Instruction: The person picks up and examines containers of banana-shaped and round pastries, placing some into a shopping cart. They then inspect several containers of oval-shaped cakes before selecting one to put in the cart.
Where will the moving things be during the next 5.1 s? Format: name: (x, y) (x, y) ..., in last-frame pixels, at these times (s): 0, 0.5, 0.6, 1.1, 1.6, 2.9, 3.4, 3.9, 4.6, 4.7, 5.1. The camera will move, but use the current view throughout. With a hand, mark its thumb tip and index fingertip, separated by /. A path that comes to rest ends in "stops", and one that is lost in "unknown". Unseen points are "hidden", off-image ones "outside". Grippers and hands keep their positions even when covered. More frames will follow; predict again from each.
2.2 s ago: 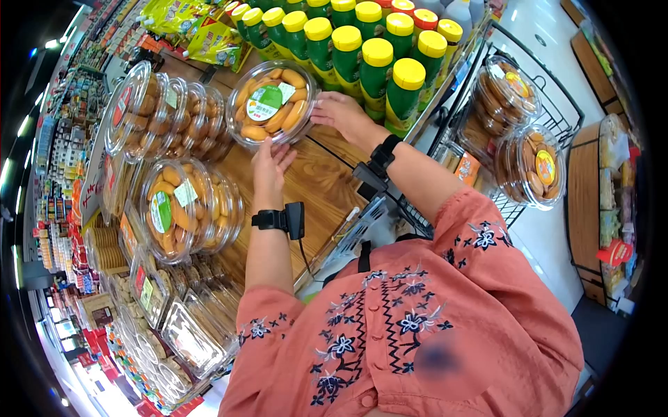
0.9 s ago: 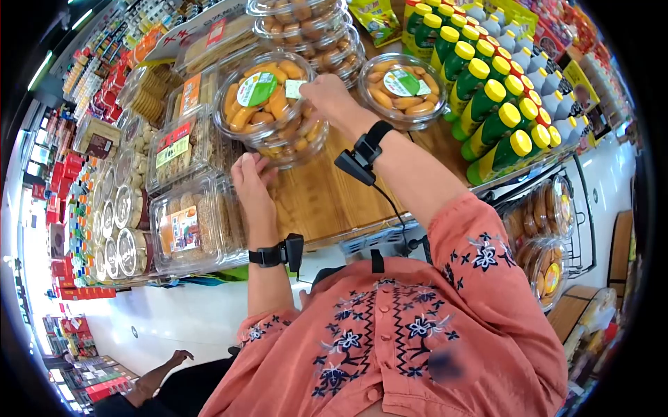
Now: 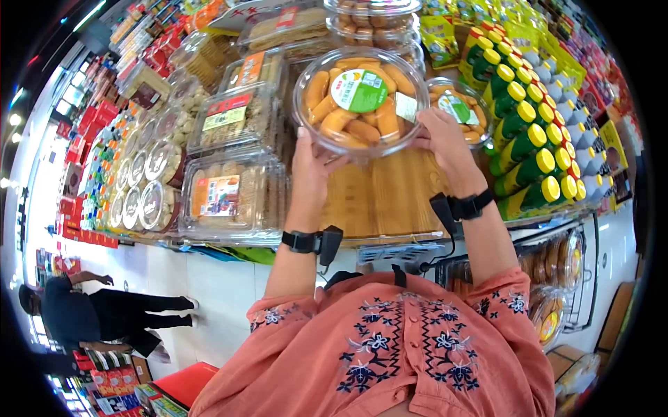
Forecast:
clear round tub of banana cakes: (360, 101) (418, 166) (427, 174) (450, 185) (450, 178) (433, 141) (454, 151) (452, 157) (441, 177) (441, 184) (459, 150)
left hand: (298, 128)/(323, 125) (366, 146)/(383, 140) (378, 150)/(395, 144) (412, 154)/(424, 149) (410, 148)/(421, 143) (401, 146)/(422, 154) (400, 147)/(412, 146) (413, 142)/(415, 131) (404, 149)/(411, 145) (406, 150)/(414, 151) (412, 131)/(419, 132)
right hand: (418, 110)/(410, 115) (467, 194)/(462, 188) (476, 197)/(470, 185) (492, 216)/(485, 199) (495, 208)/(488, 191) (508, 186)/(492, 158) (520, 178)/(504, 153) (497, 181)/(485, 172) (486, 196)/(472, 194) (482, 199)/(469, 197) (499, 178)/(488, 173)

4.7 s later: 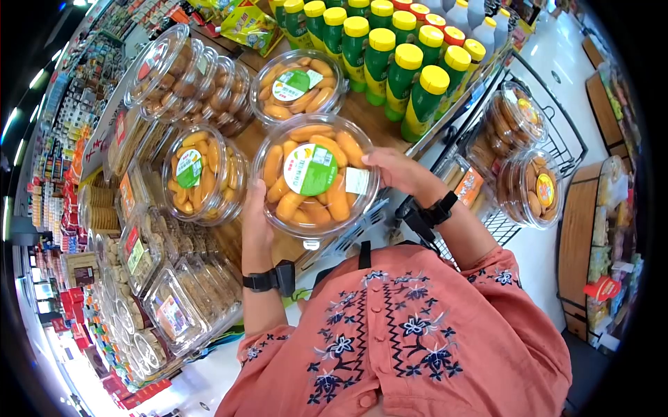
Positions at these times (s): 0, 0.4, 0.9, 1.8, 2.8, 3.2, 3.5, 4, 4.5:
clear round tub of banana cakes: (315, 175) (303, 133) (296, 92) (285, 76) stops
clear round tub of banana cakes: (196, 171) (196, 171) (196, 171) (196, 171) (192, 179) (203, 182) (238, 191) (277, 178) (313, 185)
left hand: (257, 179)/(271, 167) (245, 162)/(259, 150) (258, 134)/(266, 129) (253, 145)/(259, 145) (189, 213)/(195, 213) (196, 229)/(198, 226) (215, 239)/(213, 223) (241, 227)/(241, 210) (256, 208)/(269, 189)
right hand: (365, 155)/(354, 161) (360, 125)/(349, 128) (336, 92)/(326, 101) (342, 114)/(338, 120) (329, 171)/(326, 179) (288, 167)/(287, 168) (284, 152)/(276, 153) (329, 137)/(315, 137) (345, 124)/(330, 133)

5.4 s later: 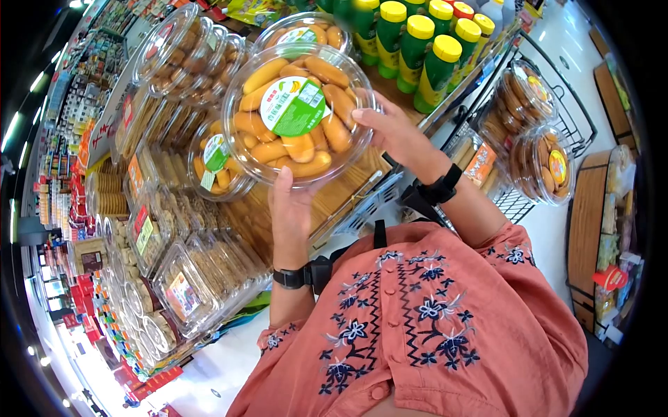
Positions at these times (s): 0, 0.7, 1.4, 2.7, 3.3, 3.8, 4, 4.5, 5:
clear round tub of banana cakes: (300, 114) (311, 131) (319, 129) (290, 50) (291, 35) stops
left hand: (283, 168)/(294, 146) (241, 139)/(258, 119) (246, 120)/(263, 111) (235, 79)/(242, 70) (245, 57)/(253, 55) (251, 56)/(263, 57) (255, 54)/(267, 56) (243, 65)/(258, 72) (251, 73)/(277, 85)
right hand: (359, 111)/(351, 94) (372, 112)/(357, 99) (383, 137)/(360, 115) (350, 29)/(336, 45) (341, 15)/(337, 29) (340, 20)/(340, 33) (342, 18)/(341, 30) (355, 19)/(355, 34) (357, 24)/(359, 38)

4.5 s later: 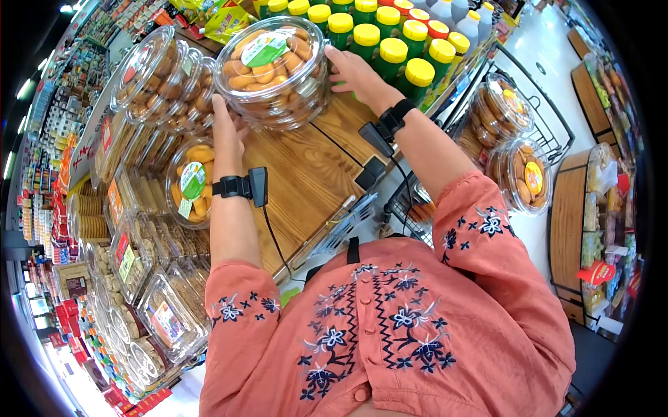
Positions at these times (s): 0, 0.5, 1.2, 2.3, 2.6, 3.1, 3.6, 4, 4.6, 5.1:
clear round tub of banana cakes: (192, 182) (192, 182) (197, 183) (224, 171) (253, 171) (261, 172) (262, 175) (260, 178) (226, 176) (199, 182)
left hand: (216, 95)/(232, 100) (224, 103)/(250, 112) (196, 222)/(207, 218) (207, 223)/(211, 218) (222, 219)/(222, 208) (226, 217)/(228, 207) (226, 219)/(226, 206) (222, 215)/(231, 199) (231, 218)/(232, 196) (249, 213)/(249, 186)
right hand: (326, 47)/(328, 59) (328, 52)/(332, 63) (329, 147)/(325, 160) (311, 148)/(306, 158) (305, 139)/(293, 149) (313, 143)/(301, 151) (315, 150)/(305, 155) (301, 166)/(298, 151) (267, 210)/(249, 154) (256, 263)/(219, 213)

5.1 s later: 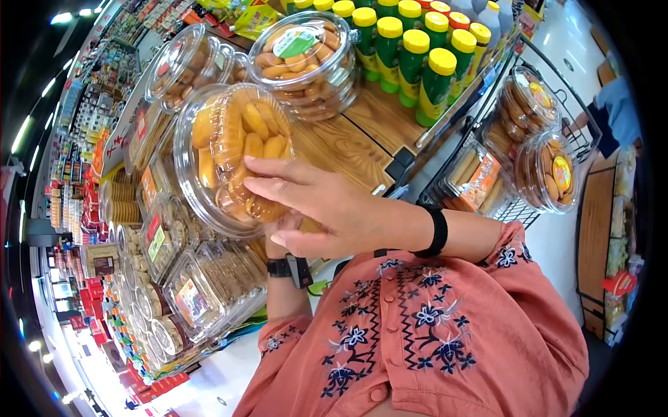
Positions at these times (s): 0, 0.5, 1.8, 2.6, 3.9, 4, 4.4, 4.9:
clear round tub of banana cakes: (234, 158) (247, 134) (292, 29) (288, 69) stops
clear round tub of banana cakes: (218, 178) (218, 178) (218, 178) (236, 174) (275, 178) (277, 173) (314, 180) (318, 162)
left hand: (281, 192)/(282, 167) (285, 176)/(280, 148) (250, 56)/(260, 67) (252, 188)/(269, 192) (277, 230)/(280, 221) (263, 229)/(274, 218) (262, 214)/(283, 194) (273, 204)/(282, 182)
right hand: (284, 232)/(251, 181) (301, 203)/(275, 145) (344, 21)/(337, 32) (378, 100)/(372, 105) (314, 142)/(308, 144) (315, 129)/(309, 133) (329, 114)/(320, 125) (351, 95)/(335, 110)

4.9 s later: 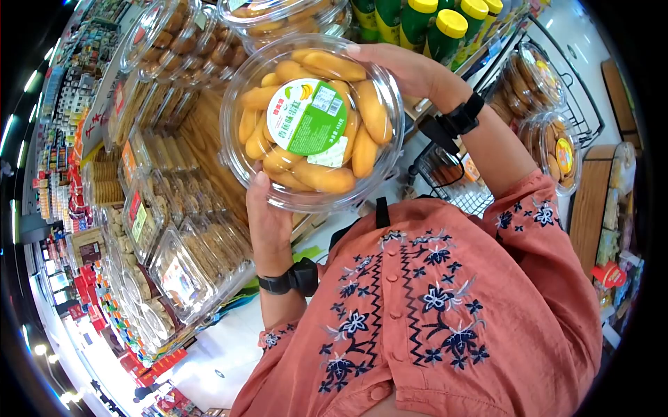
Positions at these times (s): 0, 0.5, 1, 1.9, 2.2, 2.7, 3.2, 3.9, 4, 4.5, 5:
clear round tub of banana cakes: (277, 7) (277, 7) (277, 7) (277, 7) (277, 7) (286, 11) (287, 12) (290, 14) (290, 14) (290, 14) hidden
clear round tub of banana cakes: (311, 122) (300, 117) outside outside outside outside outside outside outside outside hidden
left hand: (259, 173)/(269, 147) (249, 169)/(265, 146) (175, 52)/(207, 29) outside (195, 31)/(214, 33) (230, 35)/(252, 29) (230, 39)/(248, 34) (246, 76)/(261, 80) (241, 88)/(253, 89) (227, 79)/(241, 82) (224, 85)/(234, 83)
right hand: (351, 47)/(331, 65) (357, 66)/(343, 75) outside outside outside outside outside (354, 1)/(350, 9) (361, 10)/(358, 19) (413, 62)/(403, 71) (411, 80)/(400, 87)

